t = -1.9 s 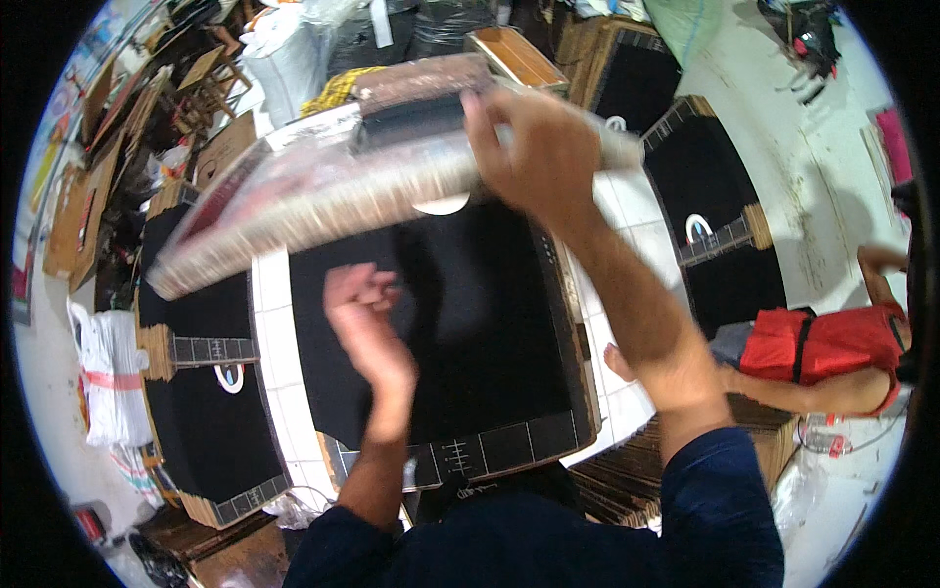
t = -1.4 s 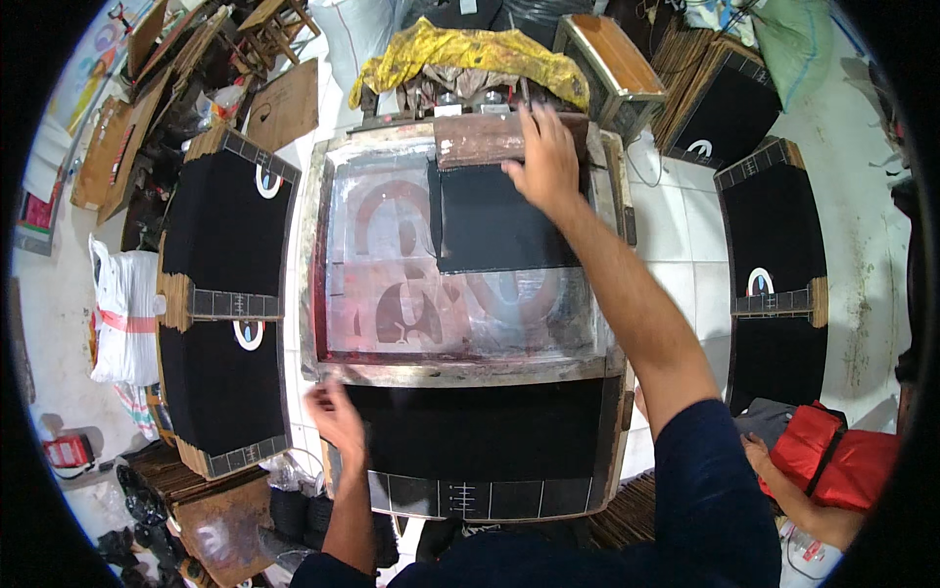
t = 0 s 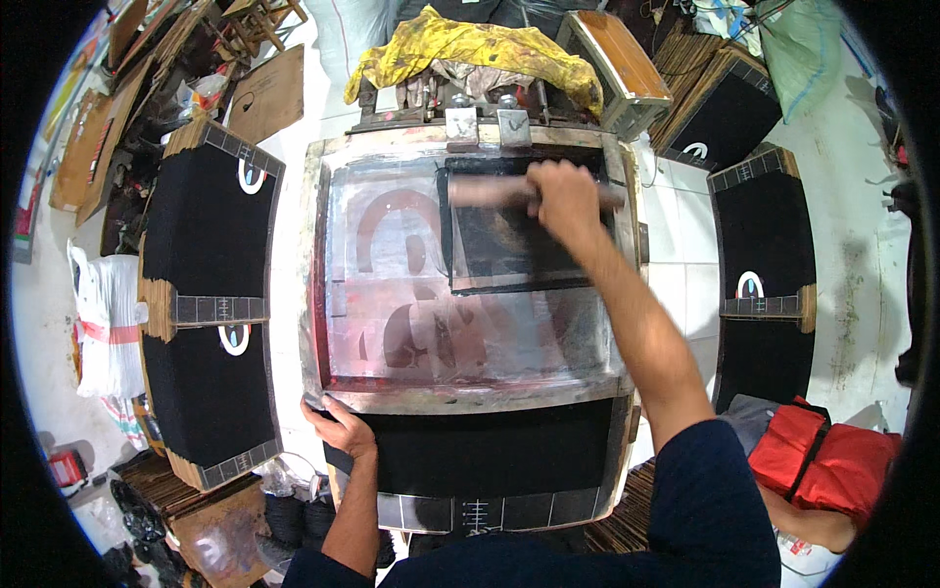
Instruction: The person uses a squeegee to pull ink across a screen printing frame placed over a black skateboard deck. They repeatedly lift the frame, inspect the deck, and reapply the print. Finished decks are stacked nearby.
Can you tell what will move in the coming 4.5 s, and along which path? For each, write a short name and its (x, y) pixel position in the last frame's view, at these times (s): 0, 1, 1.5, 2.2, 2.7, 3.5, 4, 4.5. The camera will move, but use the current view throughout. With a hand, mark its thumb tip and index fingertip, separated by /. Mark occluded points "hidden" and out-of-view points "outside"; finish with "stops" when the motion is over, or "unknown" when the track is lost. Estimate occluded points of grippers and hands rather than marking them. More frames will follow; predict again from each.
screen printing frame: hidden (473, 278) (472, 282) (493, 282) (486, 106) (494, 18) outside (456, 2)
wooden squeegee: (532, 194) (561, 313) (561, 291) outside stops
board with black printed fabric: hidden hidden hidden hidden hidden hidden (223, 501) (234, 461)
right hand: (534, 203)/(536, 181) (547, 282)/(543, 266) (546, 265)/(542, 237) (524, 366)/(540, 335) (721, 54)/(712, 89) outside unknown

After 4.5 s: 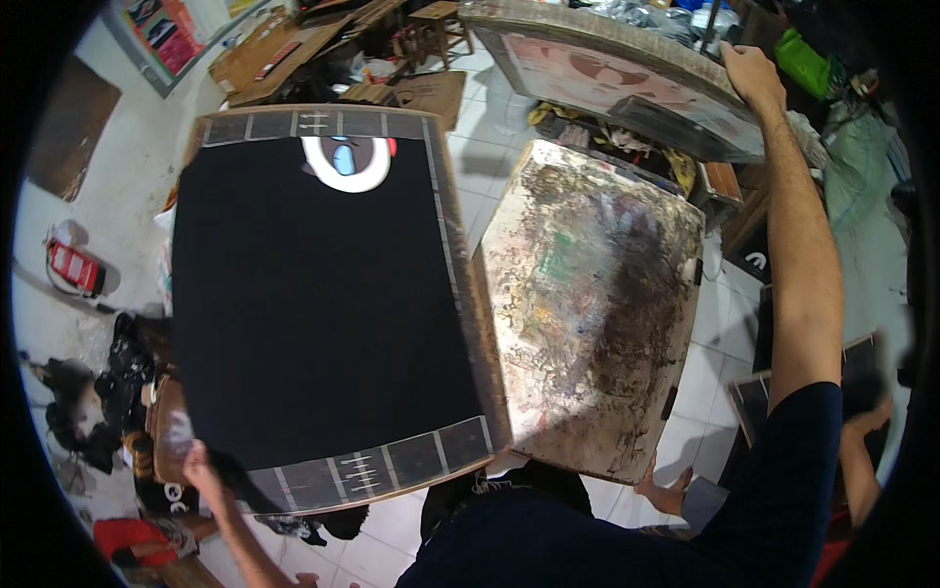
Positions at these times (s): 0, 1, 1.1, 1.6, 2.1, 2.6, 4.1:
screen printing frame: (617, 85) (635, 86) (634, 87) (635, 87) (618, 217) (576, 259) (578, 262)
wooden squeegee: (702, 131) (702, 131) (702, 131) (702, 131) (702, 131) (648, 172) (639, 247)
board with black printed fabric: (331, 309) (564, 321) (565, 320) (566, 317) (594, 316) stops
left hand: (193, 441)/(205, 449) (432, 373)/(403, 373) (433, 370)/(404, 369) (434, 366)/(404, 354) (437, 220)/(462, 226) (442, 293)/(413, 290) (458, 296)/(421, 283)
right hand: (722, 45)/(733, 50) (729, 39)/(743, 55) (730, 33)/(743, 47) (723, 30)/(741, 46) (660, 256)/(663, 253) (641, 196)/(654, 161) (632, 278)/(633, 261)

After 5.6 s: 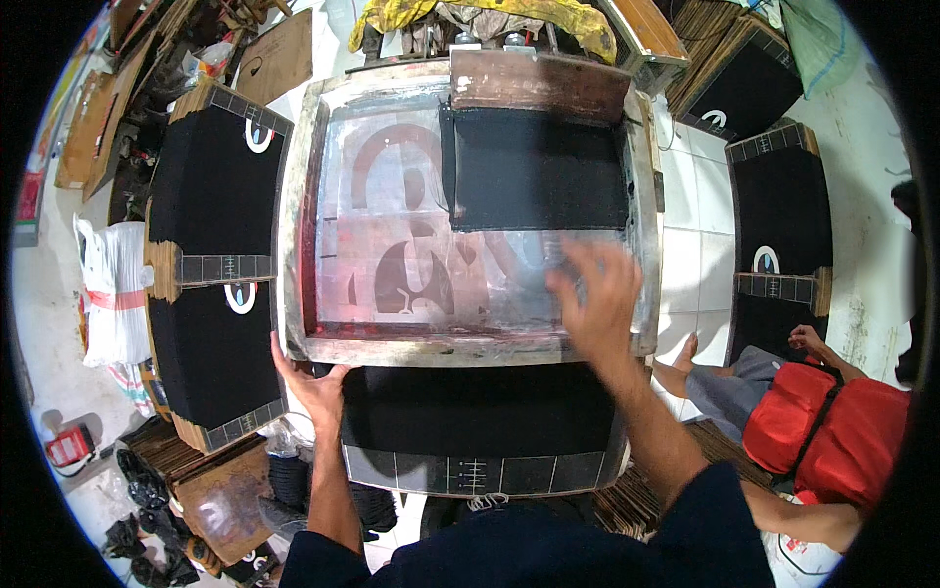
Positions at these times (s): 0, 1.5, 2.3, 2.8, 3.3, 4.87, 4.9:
screen printing frame: (467, 220) (389, 9) outside outside outside outside outside
board with black printed fabric: hidden hidden (342, 351) (170, 457) (293, 386) (477, 330) (477, 328)
left hand: (355, 362)/(273, 334) (308, 407)/(312, 404) (340, 447)/(340, 444) (188, 584)/(194, 579) (258, 486)/(268, 492) (347, 426)/(319, 420) (347, 426)/(320, 420)

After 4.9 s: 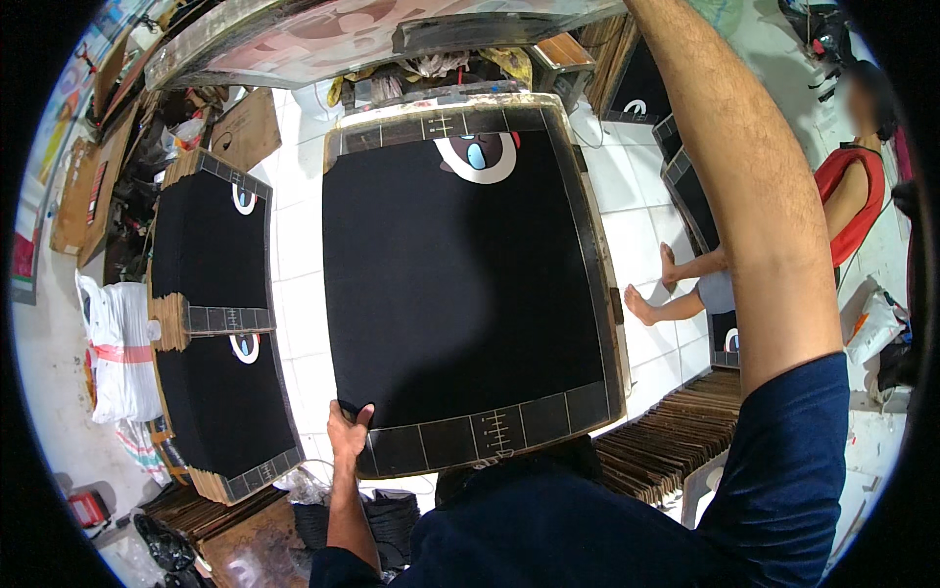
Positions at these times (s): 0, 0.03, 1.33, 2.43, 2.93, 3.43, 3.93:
screen printing frame: (389, 37) (389, 36) (421, 19) (442, 216) stops
wooden squeegee: hidden hidden hidden (467, 104) (458, 113) (482, 138) (479, 129)
board with black printed fabric: (467, 287) (467, 286) (472, 265) (487, 298) stops
left hand: (371, 406)/(343, 408) (371, 406)/(344, 408) (374, 386)/(340, 385) (334, 333)/(311, 341) stops
right hand: outside outside outside (479, 119)/(476, 101) (456, 132)/(448, 117) (488, 154)/(483, 152) (489, 155)/(482, 138)

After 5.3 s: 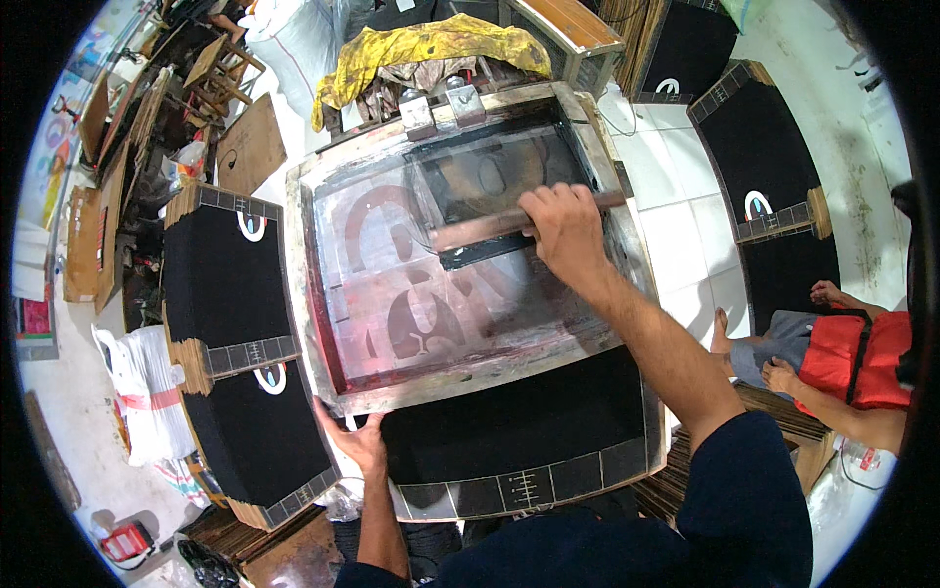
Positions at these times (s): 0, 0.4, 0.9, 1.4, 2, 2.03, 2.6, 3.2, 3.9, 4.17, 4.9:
screen printing frame: (458, 253) (455, 255) (460, 253) (436, 277) (409, 93) (406, 96) (429, 185) (478, 241) (387, 263) (386, 257) (472, 248)
wooden squeegee: (526, 219) (519, 224) (477, 118) (487, 111) stops
small gray cutter with purple tip: hidden hidden hidden hidden hidden hidden hidden hidden (519, 310) (520, 310) (680, 221)
left hand: (387, 405)/(319, 393) (387, 409)/(321, 397) (388, 413)/(318, 398) (306, 408)/(219, 398) (352, 478)/(294, 461) (357, 482)/(299, 464) (436, 400)/(422, 334) (435, 380)/(448, 366) (399, 422)/(407, 411) (407, 419)/(417, 404) (443, 389)/(455, 380)
right hand: (533, 226)/(523, 202) (528, 225)/(517, 202) (489, 117)/(483, 84) (592, 283)/(612, 249) outside outside (586, 103)/(607, 109) (702, 305)/(697, 296) (575, 329)/(571, 317) (535, 306)/(532, 280) (684, 212)/(677, 197)

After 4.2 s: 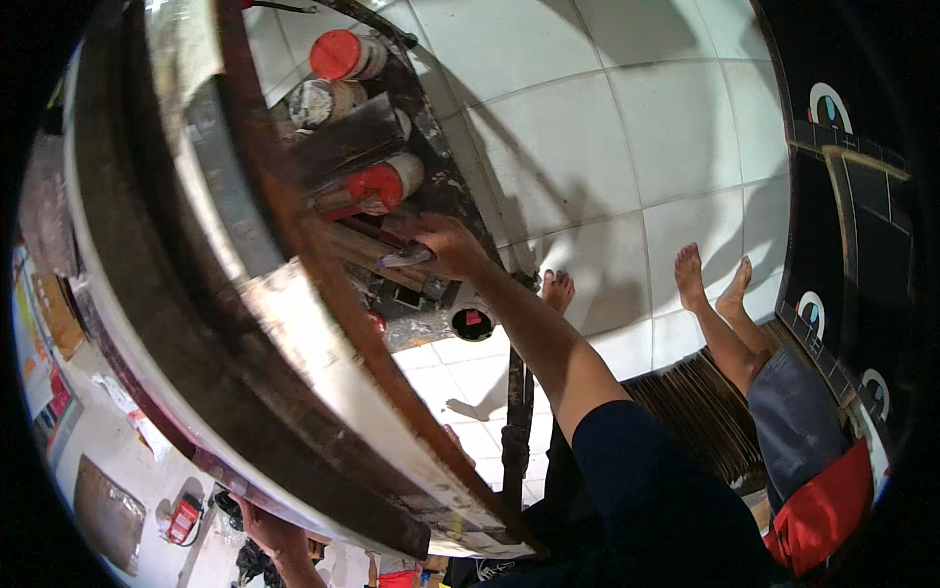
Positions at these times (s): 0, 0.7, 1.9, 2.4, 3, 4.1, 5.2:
screen printing frame: (147, 345) (186, 333) (201, 291) (188, 314) (196, 296) (160, 308) (160, 308)
small gray cutter with purple tip: (407, 256) (425, 568) (508, 256) hidden hidden hidden hidden
long thin dark stick: hidden hidden hidden hidden (613, 312) (560, 422) hidden
left hand: (232, 491)/(245, 463) (255, 456)/(279, 427) (249, 471)/(261, 443) (238, 489)/(252, 458) (251, 460)/(265, 432) (306, 432)/(327, 397) (224, 385)/(229, 383)
right hand: (413, 264)/(397, 229) outside (512, 272)/(505, 247) (436, 270)/(432, 241) (709, 151)/(689, 160) (443, 370)/(523, 371) unknown

